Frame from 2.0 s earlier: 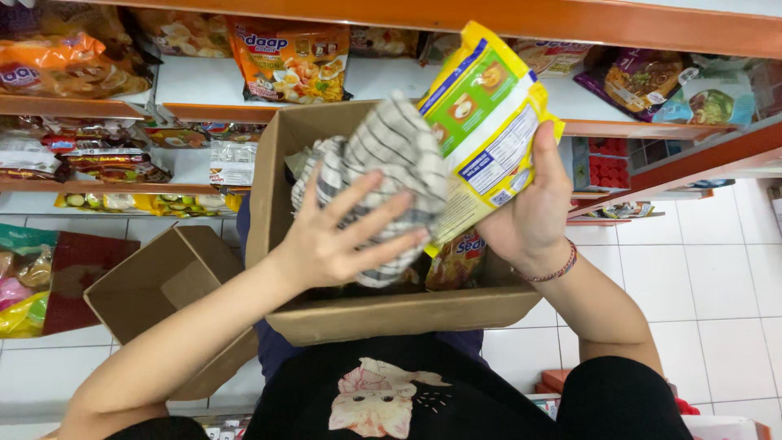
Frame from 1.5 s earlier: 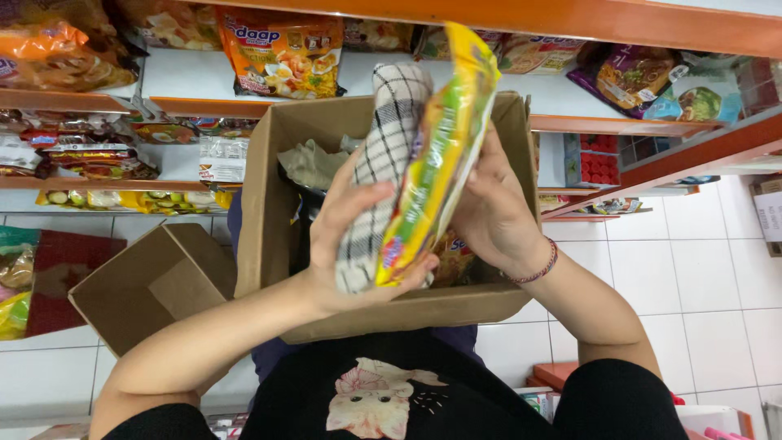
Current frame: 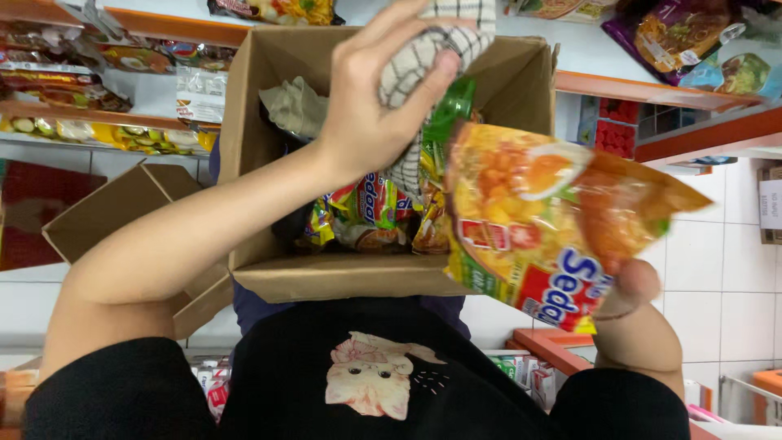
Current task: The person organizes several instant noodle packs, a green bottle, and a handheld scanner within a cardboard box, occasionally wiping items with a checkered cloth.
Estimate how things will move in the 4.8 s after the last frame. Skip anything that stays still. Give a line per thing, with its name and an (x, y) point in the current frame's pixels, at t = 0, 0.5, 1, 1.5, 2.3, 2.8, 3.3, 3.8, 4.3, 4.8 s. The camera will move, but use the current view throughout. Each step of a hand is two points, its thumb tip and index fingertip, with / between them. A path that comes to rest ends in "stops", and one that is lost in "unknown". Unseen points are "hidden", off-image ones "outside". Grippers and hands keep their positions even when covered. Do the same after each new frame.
white checkered cloth: (430, 67) (449, 195) (440, 211) stops
yellow Mie Sedaap noodle pack: (550, 222) (552, 142) (469, 136) (428, 150) (404, 135) (434, 135) (430, 155) (415, 141) (393, 149) (332, 121)
black handheld barcode scanner: (301, 152) (301, 152) hidden hidden (313, 118) (359, 169) (374, 192) (329, 138) (298, 137) (299, 167)
left hand: (450, 75)/(465, 41) (469, 215)/(484, 188) (417, 94)/(440, 95) (412, 138)/(423, 112) (328, 165)/(293, 147) (356, 213)/(344, 178) (357, 224)/(347, 188) (331, 186)/(304, 160) (325, 160)/(296, 172) (337, 182)/(347, 147)
right hand: (617, 265)/(571, 167) (496, 194)/(556, 114) (437, 196)/(429, 138) (429, 197)/(425, 120) (421, 170)/(447, 125) (430, 175)/(442, 137) (430, 190)/(435, 159) (425, 173)/(444, 135) (410, 179)/(425, 136) (393, 156)/(366, 137)

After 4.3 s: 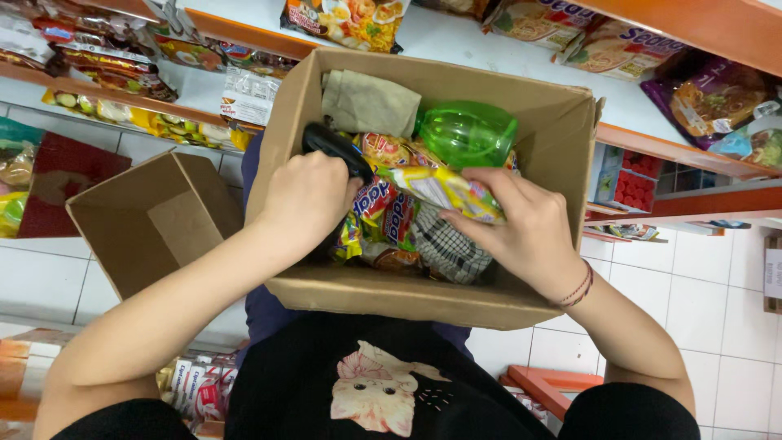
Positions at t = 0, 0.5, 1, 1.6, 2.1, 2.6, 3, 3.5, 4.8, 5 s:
yellow Mie Sedaap noodle pack: (442, 189) (410, 166) (398, 89) (720, 15) outside outside outside outside stops
black handheld barcode scanner: (335, 156) (341, 182) (347, 210) stops
left hand: (363, 185)/(332, 192) (393, 220)/(403, 186) (310, 137)/(311, 46) outside outside outside outside (748, 119)/outside (420, 202)/(422, 152) (436, 204)/(428, 156)
right hand: (449, 217)/(471, 178) (447, 200)/(427, 181) (451, 141)/(481, 43) (758, 46)/outside outside outside outside outside (529, 203)/(537, 192) (530, 200)/(535, 188)

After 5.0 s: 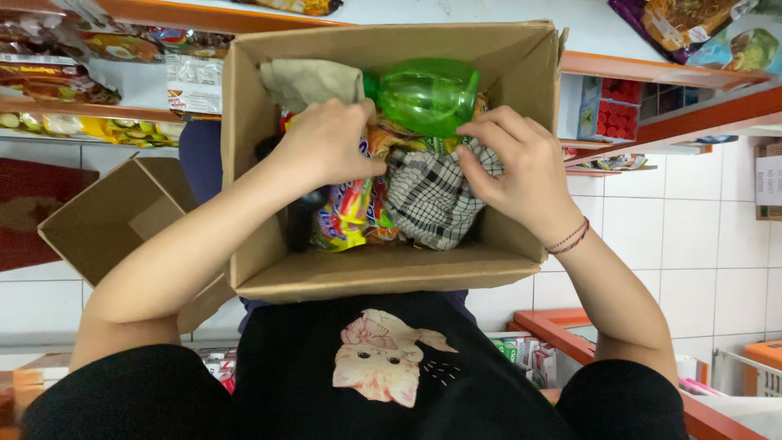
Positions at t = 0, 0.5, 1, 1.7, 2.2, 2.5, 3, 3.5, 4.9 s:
yellow Mie Sedaap noodle pack: (385, 141) (410, 107) (428, 86) (405, 111) (406, 117) (384, 125) (380, 99) (281, 19) hidden
left hand: (381, 169)/(365, 121) (389, 65)/(382, 40) (355, 62)/(362, 59) (317, 59)/(326, 68) (295, 63)/(295, 88) (298, 65)/(296, 71) (327, 88)/(325, 65) (241, 83)/outside unknown
right hand: (464, 149)/(466, 136) (404, 213)/(434, 85) (479, 126)/(472, 77) (511, 82)/(471, 66) (536, 90)/(492, 90) (418, 173)/(440, 77) (431, 140)/(431, 100) (357, 94)/(363, 7) unknown

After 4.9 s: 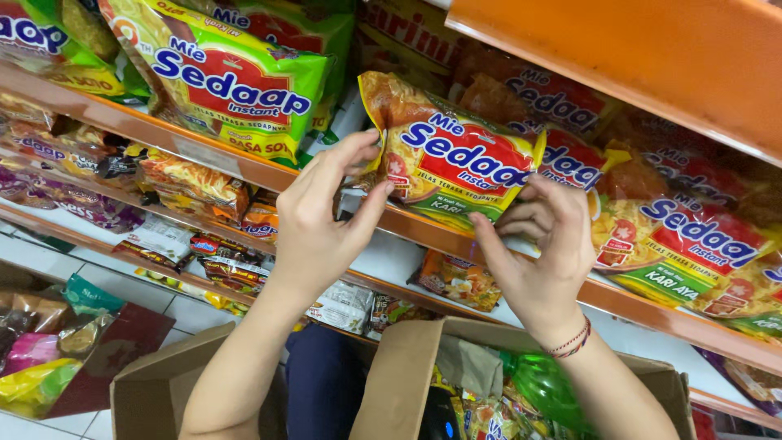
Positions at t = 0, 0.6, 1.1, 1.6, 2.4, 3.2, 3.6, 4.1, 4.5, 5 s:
yellow Mie Sedaap noodle pack: (450, 155) (441, 155) (448, 206) hidden hidden hidden hidden hidden hidden hidden
olive green cloth: (469, 367) (469, 367) (469, 367) (469, 367) (469, 367) hidden hidden (484, 383) (571, 372) outside
left hand: (386, 184)/(370, 136) (378, 194)/(376, 166) (470, 376)/(483, 357) outside/(536, 439) outside/(548, 437) outside (569, 387)/(566, 369) (479, 371)/(477, 367) (577, 413)/(581, 373) outside
right hand: (480, 213)/(534, 173) (475, 219)/(496, 204) (528, 361)/(537, 356) outside outside outside/(594, 413) outside/(640, 405) (673, 434)/(660, 400) outside/(685, 406) outside/(672, 433)

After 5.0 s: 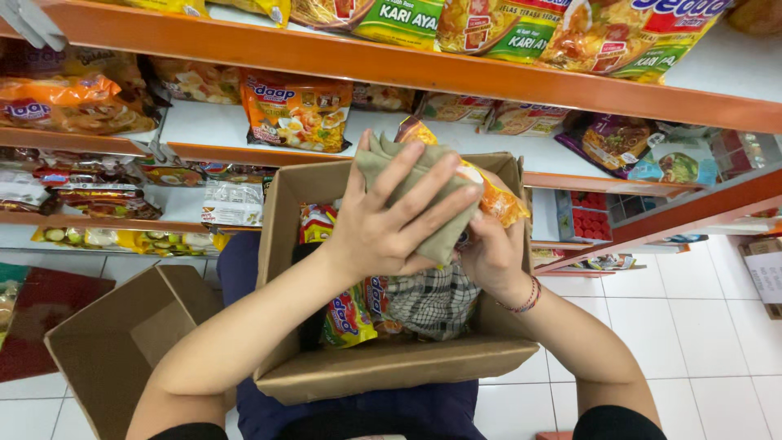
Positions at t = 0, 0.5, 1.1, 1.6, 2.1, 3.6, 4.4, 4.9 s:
white checkered cloth: (431, 299) (431, 299) (431, 299) (431, 299) (431, 299) (431, 299) (431, 299) (467, 276)
yellow Mie Sedaap noodle pack: (477, 183) (457, 206) (466, 177) (468, 179) (444, 191) (461, 176) (544, 202) (561, 231)
olive green cloth: (422, 196) (397, 163) (432, 182) (383, 232) (394, 217) (446, 202) (399, 243) (393, 243)
left hand: (462, 248)/(477, 181) (449, 203)/(437, 124) (481, 242)/(491, 174) (401, 273)/(416, 230) (428, 258)/(408, 190) (475, 237)/(483, 164) (399, 234)/(399, 226) (462, 296)/(473, 272)
right hand: (476, 210)/(465, 165) (474, 199)/(446, 196) (486, 171)/(442, 163) (559, 157)/(513, 129) (512, 147)/(464, 135) (515, 174)/(457, 159) (606, 199)/(577, 174) (602, 229)/(576, 208)

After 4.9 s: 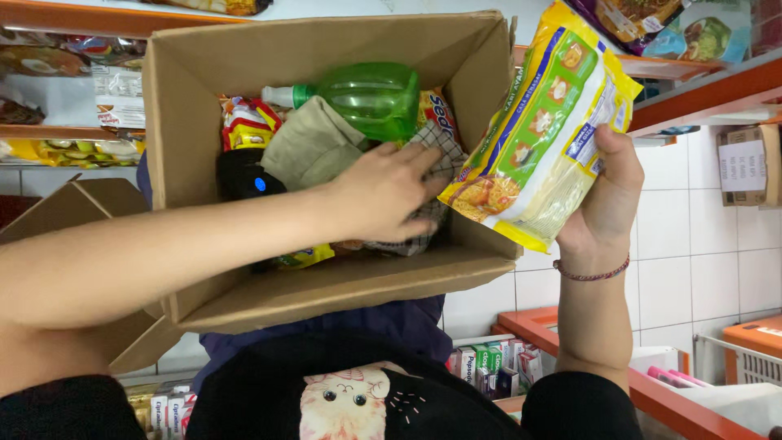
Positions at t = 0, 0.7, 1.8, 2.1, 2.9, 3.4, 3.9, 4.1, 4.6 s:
white checkered cloth: (422, 189) hidden (383, 96) (440, 167) (346, 205) (467, 228) (519, 227) (512, 220) (337, 97)
yellow Mie Sedaap noodle pack: (547, 128) (584, 120) (475, 88) (443, 50) (455, 90) (487, 77) (508, 68) (503, 80) (504, 205)
left hand: (418, 213)/(433, 184) (322, 117)/(363, 51) (398, 210)/(446, 128) (418, 225)/(482, 200) (415, 239)/(369, 109) (441, 282)/(488, 303) (465, 294)/(508, 295) (455, 285)/(471, 280) (370, 18)/outside
right hand: (604, 126)/(572, 94) (612, 144)/(613, 82) (569, 82)/(477, 21) (584, 65)/outside (491, 133)/(505, 30) (547, 146)/(435, 83) (560, 184)/(492, 122) (541, 163)/(473, 103) (591, 233)/(515, 130)

